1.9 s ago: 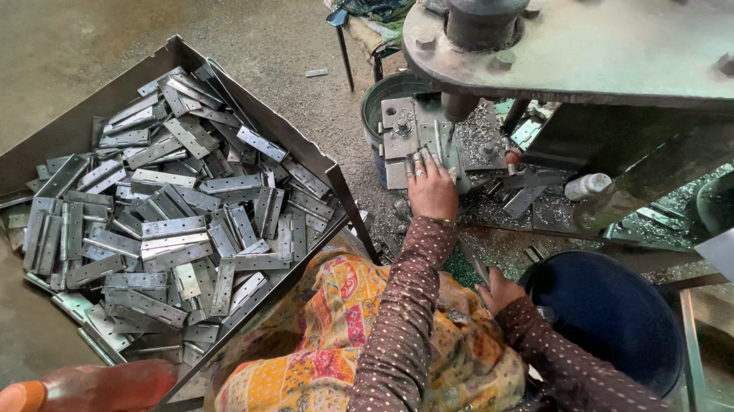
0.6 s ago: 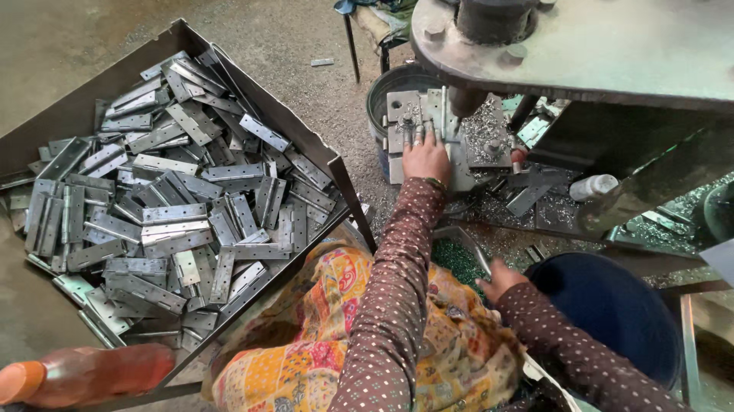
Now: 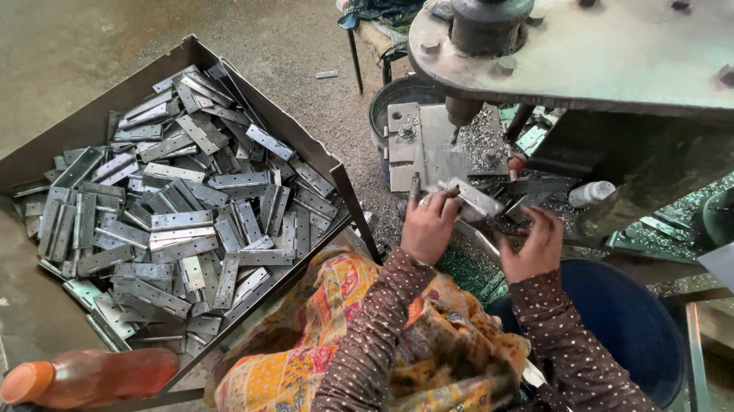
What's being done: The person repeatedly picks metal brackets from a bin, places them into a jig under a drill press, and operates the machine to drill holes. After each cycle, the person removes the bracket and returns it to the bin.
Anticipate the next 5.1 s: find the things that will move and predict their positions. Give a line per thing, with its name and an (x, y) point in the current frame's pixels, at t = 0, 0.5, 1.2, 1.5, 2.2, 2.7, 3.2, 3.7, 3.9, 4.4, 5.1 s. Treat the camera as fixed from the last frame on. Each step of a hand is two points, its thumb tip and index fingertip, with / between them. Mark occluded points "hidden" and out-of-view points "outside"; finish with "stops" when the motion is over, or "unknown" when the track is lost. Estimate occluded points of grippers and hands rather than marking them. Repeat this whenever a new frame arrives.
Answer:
steel hinge: (468, 199) (422, 171) (467, 176) (460, 164) (453, 155) (446, 144) (446, 150) (449, 137) (452, 129) (455, 136) (449, 118)
metal drill press lever: (479, 238) (479, 238) (485, 274) (485, 232) (480, 250) (481, 254) (477, 268) (480, 264) (482, 253) (481, 262) (485, 246)
left hand: (455, 210)/(454, 201) (433, 196)/(420, 171) (463, 187)/(457, 175) (455, 177)/(451, 165) (450, 177)/(447, 163) (449, 174)/(442, 168) (447, 179)/(440, 166) (453, 166)/(450, 153) (454, 173)/(450, 163) (456, 179)/(453, 164) (450, 160)/(448, 161)
right hand: (498, 231)/(525, 206) (495, 234)/(516, 209) (500, 315)/(515, 303) (494, 270)/(520, 259) (489, 283)/(503, 272) (486, 287)/(506, 280) (480, 292)/(496, 283) (482, 285)/(498, 278) (483, 284)/(497, 275) (485, 291)/(501, 277) (493, 285)/(511, 272)

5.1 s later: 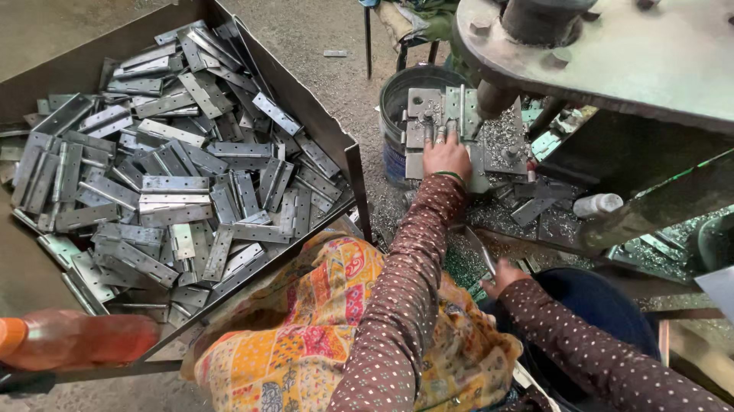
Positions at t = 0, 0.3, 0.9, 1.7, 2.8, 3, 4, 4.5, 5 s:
steel hinge: hidden hidden hidden (312, 184) (466, 142) (467, 159) (467, 136) (466, 123) (463, 119)
metal drill press lever: (479, 246) (478, 249) (481, 235) (486, 233) (485, 235) (483, 240) (491, 237) (486, 240) (483, 257)
left hand: (460, 155)/(457, 156) (459, 156)/(457, 156) (370, 199)/(358, 190) (312, 198)/(300, 187) (466, 174)/(458, 166) (466, 188)/(457, 174) (467, 166)/(458, 155) (466, 161)/(461, 157) (464, 156)/(460, 155)
right hand: (483, 285)/(502, 274) (479, 280)/(500, 277) (494, 264)/(516, 251) (490, 270)/(511, 252) (485, 271)/(508, 246) (489, 278)/(510, 255) (495, 275)/(510, 255) (489, 277)/(507, 250) (483, 291)/(504, 273)

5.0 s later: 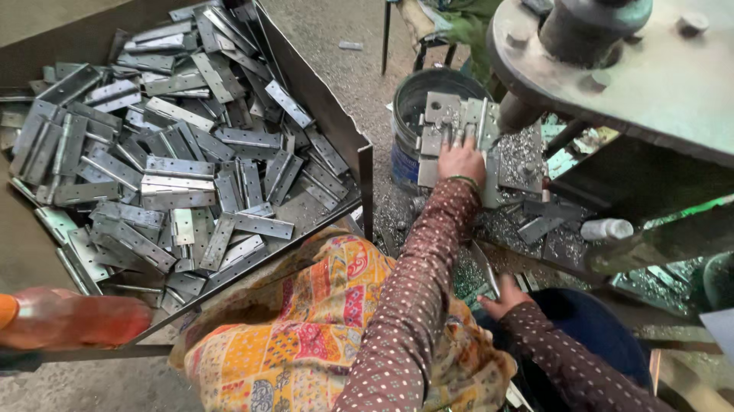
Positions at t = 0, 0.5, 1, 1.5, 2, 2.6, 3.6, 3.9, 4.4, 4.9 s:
steel hinge: (481, 124) (486, 204) (464, 164) (481, 164) (481, 162) (473, 147) (478, 121) (462, 116) (481, 122) (481, 122)
steel hinge: hidden hidden hidden hidden hidden hidden hidden hidden (263, 223) (272, 206)
metal drill press lever: (483, 263) (488, 259) (486, 252) (483, 255) (489, 245) (483, 262) (482, 254) (478, 261) (486, 245) (500, 239)
left hand: (477, 161)/(473, 160) (481, 223)/(478, 213) (472, 178)/(458, 152) (480, 192)/(475, 173) (479, 189)/(472, 171) (474, 170)/(466, 150) (474, 160)/(471, 155) (461, 175)/(458, 171) (265, 226)/(266, 212) (269, 209)/(272, 197)
right hand: (480, 297)/(502, 282) (509, 258)/(544, 239) (505, 258)/(524, 246) (486, 275)/(505, 251) (483, 280)/(504, 258) (479, 284)/(497, 264) (480, 293)/(498, 273) (472, 293)/(492, 293) (516, 256)/(532, 243) (508, 282)/(526, 247)

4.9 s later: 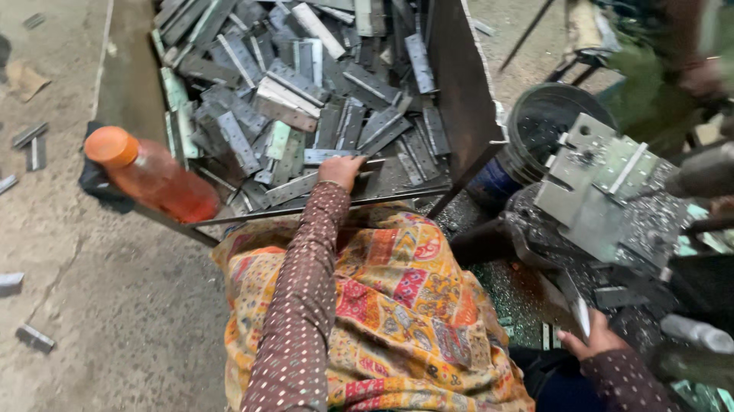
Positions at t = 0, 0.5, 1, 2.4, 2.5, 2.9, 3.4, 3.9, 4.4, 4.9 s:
steel hinge: (360, 166) (564, 192) (592, 229) (607, 206) (605, 192) (611, 182) (616, 171) (621, 153) (621, 165) (596, 236)
metal drill press lever: (569, 288) (555, 281) (556, 290) (545, 300) (557, 288) (541, 298) (537, 288) (531, 293) (545, 292) (569, 293)
left hand: (357, 168)/(364, 157) (567, 199)/(593, 171) (568, 264)/(574, 231) (585, 234)/(579, 225) (589, 227)/(580, 218) (591, 223)/(586, 212) (589, 215)/(584, 208) (592, 194)/(586, 192) (591, 197)/(584, 195) (580, 255)/(594, 240)
right hand: (558, 332)/(591, 307) (539, 325)/(575, 315) (535, 323)/(573, 313) (529, 325)/(555, 312) (539, 322)/(565, 309) (524, 327)/(553, 316) (520, 325)/(552, 317) (514, 323)/(547, 311) (524, 320)/(551, 317) (594, 303)/(623, 291)

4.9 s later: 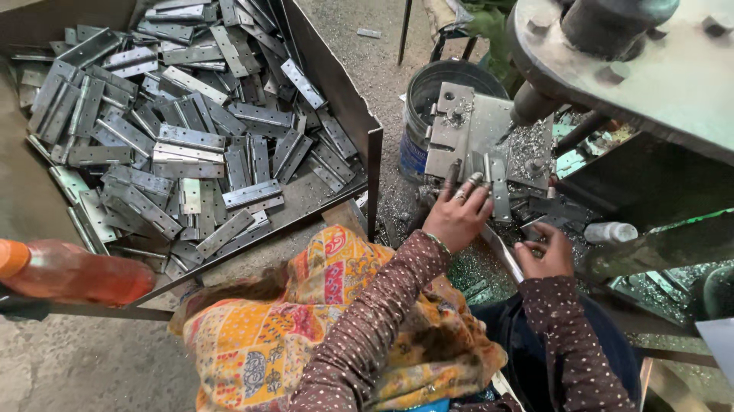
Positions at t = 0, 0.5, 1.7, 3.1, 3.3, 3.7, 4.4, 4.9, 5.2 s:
steel hinge: (489, 185) (452, 156) (491, 154) (498, 128) (496, 128) (496, 106) (497, 114) stops
steel hinge: hidden hidden hidden hidden hidden hidden (295, 144) (327, 143) (447, 151)
metal drill press lever: (497, 244) (494, 242) (497, 246) (484, 261) (496, 243) (493, 259) (507, 251) (493, 242) (494, 244)
left hand: (483, 207)/(488, 189) (483, 173)/(483, 156) (485, 182)/(480, 165) (488, 172)/(483, 162) (483, 168)/(479, 162) (487, 165)/(487, 160) (302, 157)/(285, 143) (321, 148)/(314, 143) (474, 182)/(465, 155)
right hand: (519, 245)/(539, 226) (516, 251)/(528, 234) (492, 279)/(511, 264) (477, 291)/(498, 277) (488, 280)/(510, 266) (480, 288)/(500, 286) (504, 293)/(528, 271) (491, 285)/(518, 271) (488, 283)/(516, 266)

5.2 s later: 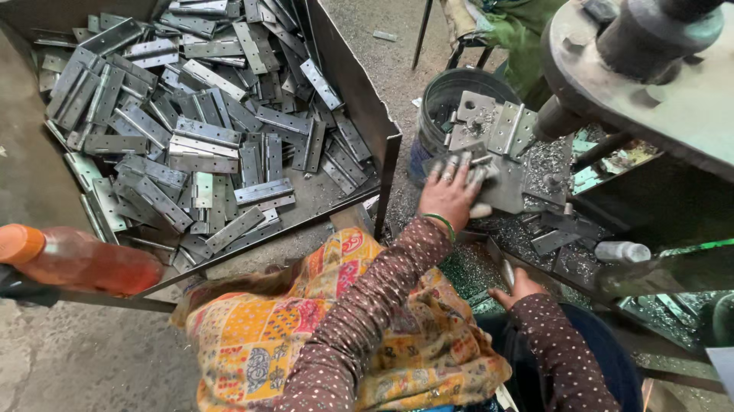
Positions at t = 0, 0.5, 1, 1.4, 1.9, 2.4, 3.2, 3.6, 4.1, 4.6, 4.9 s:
steel hinge: (459, 161) (501, 185) (502, 172) (499, 164) (505, 147) (508, 128) (508, 130) (499, 207) (474, 168) (509, 179) (508, 176)
metal drill press lever: (498, 255) (498, 261) (490, 272) (483, 278) (483, 273) (486, 269) (490, 269) (507, 269) (502, 260) (503, 257) (491, 281)
left hand: (484, 194)/(476, 166) (496, 209)/(490, 191) (495, 197)/(490, 182) (496, 189)/(490, 177) (497, 183)/(496, 166) (498, 162)/(492, 161) (497, 169)/(490, 167) (486, 236)/(491, 214) (512, 188)/(510, 175) (507, 207)/(497, 191) (498, 200)/(492, 191)
right hand: (490, 293)/(518, 278) (488, 292)/(519, 272) (479, 296)/(504, 281) (474, 306)/(492, 294) (475, 303)/(496, 290) (480, 300)/(497, 288) (481, 296)/(502, 286) (518, 260)/(550, 246) (524, 257)/(547, 251) (506, 270)/(522, 262) (476, 298)/(497, 291)

